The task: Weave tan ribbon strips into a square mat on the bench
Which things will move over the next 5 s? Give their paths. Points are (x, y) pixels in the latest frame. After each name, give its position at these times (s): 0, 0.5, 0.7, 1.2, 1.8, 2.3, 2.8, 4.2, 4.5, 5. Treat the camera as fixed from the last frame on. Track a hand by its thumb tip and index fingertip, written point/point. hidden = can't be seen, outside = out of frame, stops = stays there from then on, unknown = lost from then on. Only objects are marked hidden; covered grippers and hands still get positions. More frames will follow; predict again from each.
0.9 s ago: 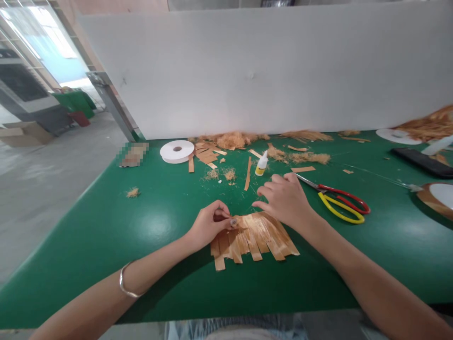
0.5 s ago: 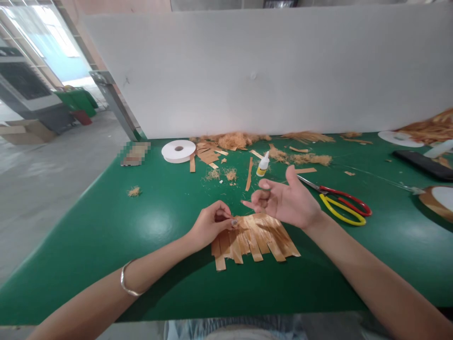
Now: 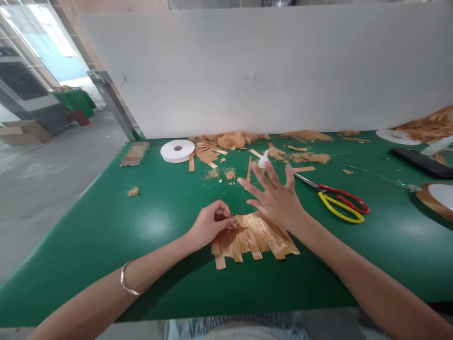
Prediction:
thin clear thread: (245, 207) (246, 208) (246, 209) (248, 204) (246, 210) (260, 203) (269, 204) hidden hidden hidden
left hand: (238, 221)/(228, 217) (238, 221)/(228, 217) (238, 221)/(227, 217) (239, 221)/(228, 217) (238, 221)/(228, 218) (239, 225)/(228, 218) (239, 224)/(228, 218) (237, 227)/(229, 220) (239, 228)/(231, 220) (229, 264)/(241, 222)
right hand: (249, 199)/(238, 178) (249, 207)/(242, 195) (247, 208)/(252, 199) (249, 217)/(241, 176) (251, 206)/(244, 200) (291, 172)/(270, 183) (314, 140)/(266, 183) unknown

